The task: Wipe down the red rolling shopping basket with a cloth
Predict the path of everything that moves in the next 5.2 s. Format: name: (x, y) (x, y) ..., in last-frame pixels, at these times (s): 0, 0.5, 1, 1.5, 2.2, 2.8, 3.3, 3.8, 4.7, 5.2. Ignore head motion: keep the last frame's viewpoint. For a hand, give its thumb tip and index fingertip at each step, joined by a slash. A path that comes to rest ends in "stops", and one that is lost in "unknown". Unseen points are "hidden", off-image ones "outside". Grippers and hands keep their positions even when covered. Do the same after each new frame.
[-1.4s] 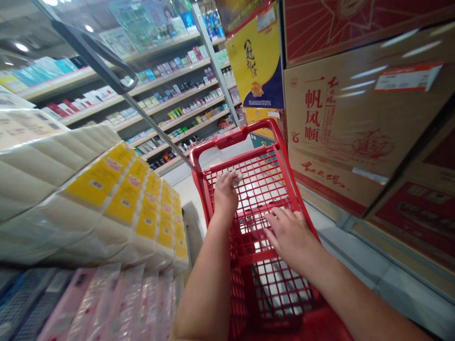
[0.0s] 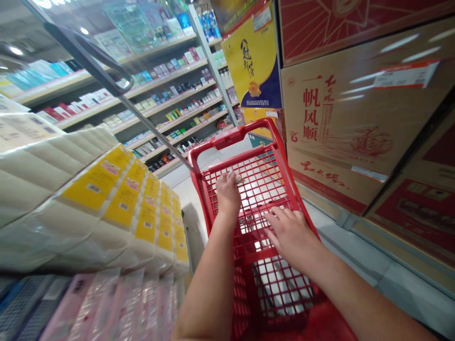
small beige cloth: (235, 176) (256, 176) (236, 176) (238, 178) (233, 177) (253, 184) (229, 173) (231, 177) (241, 174) (241, 170)
left hand: (237, 181)/(242, 173) (245, 182)/(252, 174) (239, 180)/(243, 174) (238, 182)/(242, 174) (238, 179)/(239, 172) (246, 182)/(251, 182) (237, 181)/(242, 176) (243, 180)/(241, 172) (247, 190)/(250, 172) (244, 181)/(251, 169)

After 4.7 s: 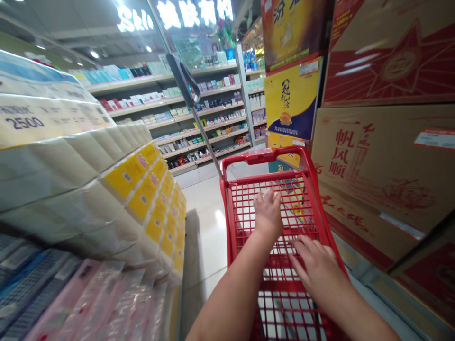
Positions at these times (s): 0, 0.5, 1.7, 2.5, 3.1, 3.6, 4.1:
red rolling shopping basket: (279, 258) (279, 256) (277, 252) (277, 244) (278, 237) (277, 236) (271, 247)
small beige cloth: (267, 194) (269, 191) (269, 192) (262, 187) (269, 187) (261, 186) (236, 188)
left hand: (271, 212)/(276, 194) (270, 202)/(279, 191) (269, 201)/(277, 191) (263, 199)/(270, 188) (266, 198)/(274, 190) (265, 198)/(274, 190) (245, 200)/(250, 190)

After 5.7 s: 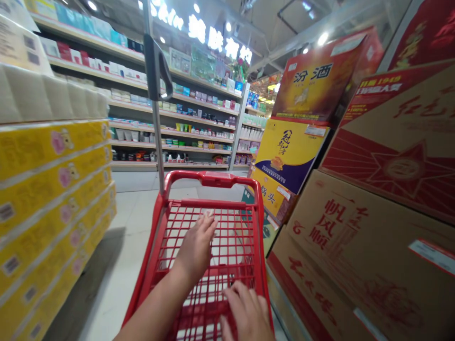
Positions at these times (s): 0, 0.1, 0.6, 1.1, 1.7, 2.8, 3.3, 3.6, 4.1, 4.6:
red rolling shopping basket: (208, 282) (209, 299) outside outside outside outside outside outside outside outside
small beige cloth: (209, 216) (220, 218) (215, 242) (251, 263) (217, 250) (215, 252) (257, 266) (259, 279) (227, 249) (233, 255)
left hand: (204, 234)/(220, 219) (210, 243)/(228, 227) (218, 272)/(234, 248) (241, 294)/(263, 271) (225, 282)/(242, 262) (234, 281)/(239, 259) (245, 302)/(267, 285) (251, 315)/(272, 292) (233, 289)/(252, 269) (235, 293)/(254, 271)
right hand: (224, 313)/(224, 289) (231, 324)/(228, 296) outside outside outside outside outside outside outside outside

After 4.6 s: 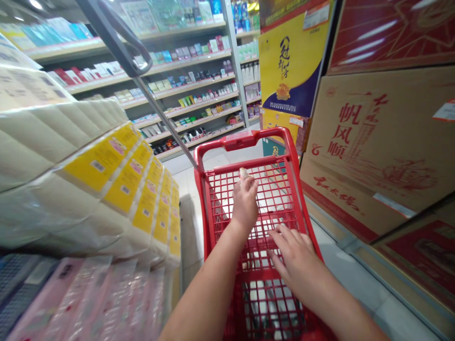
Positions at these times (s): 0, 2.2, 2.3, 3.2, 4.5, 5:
red rolling shopping basket: (255, 243) (294, 323) (291, 311) (257, 288) (283, 292) (285, 266)
small beige cloth: (244, 175) (390, 299) (388, 300) outside (439, 340) (378, 317)
right hand: (274, 249)/(267, 235) (391, 326)/(377, 310) (381, 325)/(372, 315) outside outside/(433, 334) outside/(372, 315)

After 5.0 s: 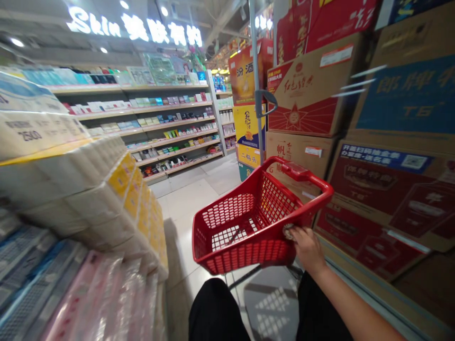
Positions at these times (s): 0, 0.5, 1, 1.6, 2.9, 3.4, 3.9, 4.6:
red rolling shopping basket: (252, 223) (246, 223) (251, 218) (252, 217) (232, 224) (235, 220) (234, 213) (248, 218)
small beige cloth: (289, 231) (286, 232) (283, 233) (297, 223) (285, 235) (270, 210) (275, 197) (293, 199)

